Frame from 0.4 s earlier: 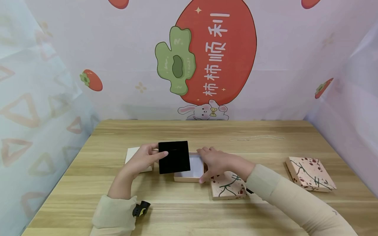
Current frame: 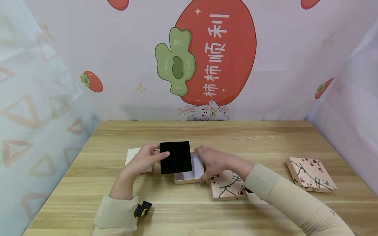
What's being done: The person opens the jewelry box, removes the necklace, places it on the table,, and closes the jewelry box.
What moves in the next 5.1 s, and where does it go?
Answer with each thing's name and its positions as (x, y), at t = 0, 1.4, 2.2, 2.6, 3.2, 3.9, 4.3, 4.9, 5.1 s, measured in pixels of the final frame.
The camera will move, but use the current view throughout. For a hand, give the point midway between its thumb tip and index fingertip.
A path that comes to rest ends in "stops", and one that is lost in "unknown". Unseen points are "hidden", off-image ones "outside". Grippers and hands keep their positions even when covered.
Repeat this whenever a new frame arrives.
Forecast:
black foam insert: (175, 157) (194, 147) (199, 152) (200, 153) (201, 152) (204, 149) (203, 149) (200, 153) (199, 154)
peach jewelry box base: (191, 168) (212, 146) (216, 149) (214, 152) (216, 152) (204, 149) (203, 150) (200, 154) (199, 155)
left hand: (163, 149) (184, 144) (192, 147) (191, 150) (195, 148) (190, 142) (189, 144) (190, 138) (191, 140)
right hand: (193, 165) (207, 147) (207, 151) (206, 153) (207, 152) (211, 150) (211, 151) (208, 154) (207, 155)

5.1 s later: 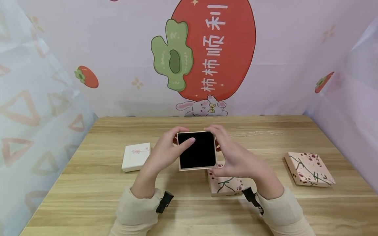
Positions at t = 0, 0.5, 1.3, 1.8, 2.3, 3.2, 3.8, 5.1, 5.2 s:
black foam insert: (197, 150) (196, 151) (206, 141) (208, 141) (206, 141) (202, 139) (202, 140) (191, 135) (191, 135)
peach jewelry box base: (197, 151) (196, 152) (207, 142) (208, 141) (206, 142) (203, 140) (203, 140) (192, 136) (192, 135)
floral jewelry box lid: (225, 180) (225, 180) (225, 180) (225, 180) (225, 180) (225, 180) (224, 177) (233, 136) (235, 135)
left hand: (189, 136) (189, 137) (186, 135) (187, 140) (189, 142) (185, 141) (185, 141) (175, 138) (174, 137)
right hand: (205, 150) (204, 151) (216, 143) (217, 142) (216, 141) (219, 153) (223, 184) (235, 142) (237, 140)

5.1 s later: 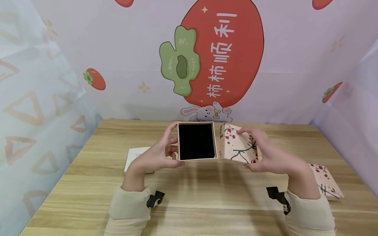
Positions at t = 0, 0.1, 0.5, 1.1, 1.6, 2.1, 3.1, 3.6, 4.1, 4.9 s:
black foam insert: (196, 141) (196, 141) (196, 144) (189, 145) hidden hidden hidden hidden hidden hidden
peach jewelry box base: (197, 142) (196, 141) (197, 144) (188, 145) hidden hidden hidden hidden hidden hidden
floral jewelry box lid: (239, 144) (241, 143) (229, 140) (213, 143) (208, 146) (207, 147) (208, 144) (208, 144) (212, 143) (213, 125)
left hand: (180, 143) (179, 143) (182, 145) (186, 146) (188, 147) (187, 146) (191, 140) (191, 134) (193, 133) (197, 119)
right hand: (240, 150) (242, 148) (231, 145) (215, 150) (209, 152) (207, 153) (214, 132) (214, 129) (217, 127) (221, 118)

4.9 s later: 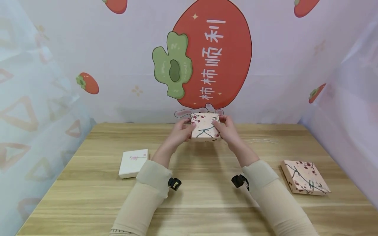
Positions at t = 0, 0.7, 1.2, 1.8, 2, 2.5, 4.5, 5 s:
floral jewelry box lid: (205, 127) (207, 131) (203, 134) (204, 134) (201, 130) stops
floral jewelry box lid: (305, 177) (305, 177) (305, 177) (305, 177) (305, 177) (305, 177) (300, 174) (292, 166)
left hand: (190, 121) (194, 129) (192, 134) (190, 133) (188, 130) (220, 133) (291, 184) unknown
right hand: (213, 119) (210, 131) (209, 131) (209, 128) (214, 123) (257, 124) unknown

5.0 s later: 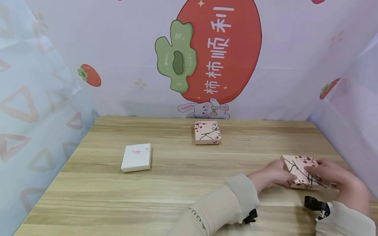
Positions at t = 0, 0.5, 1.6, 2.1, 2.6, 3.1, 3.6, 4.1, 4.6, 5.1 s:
floral jewelry box lid: (300, 166) (293, 159) (233, 136) (212, 145) (206, 146) (205, 145) (206, 146) (208, 144) (217, 138) (243, 135)
peach jewelry box base: hidden hidden hidden hidden hidden hidden hidden (189, 159) (200, 151) (199, 139)
black foam insert with butterfly necklace: hidden hidden hidden hidden hidden hidden hidden hidden (193, 151) (198, 139)

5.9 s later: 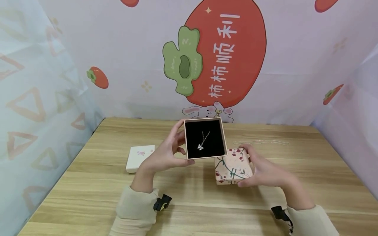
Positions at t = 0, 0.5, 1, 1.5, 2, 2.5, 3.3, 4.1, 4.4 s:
floral jewelry box lid: (233, 166) (225, 175) (222, 177) stops
peach jewelry box base: (205, 138) (208, 142) (210, 144) (211, 146) (210, 146) (209, 145) (210, 149) (211, 154) (210, 154)
black foam insert with butterfly necklace: (204, 139) (208, 143) (209, 145) (211, 146) (209, 146) (209, 145) (210, 149) (212, 154) (213, 154)
left hand: (188, 140) (191, 142) (193, 144) (195, 146) (194, 145) (193, 145) (196, 148) (200, 153) (199, 153)
right hand: (236, 165) (228, 173) (227, 174) (228, 181) (228, 154) (226, 134) (214, 144) (217, 152) (218, 150)

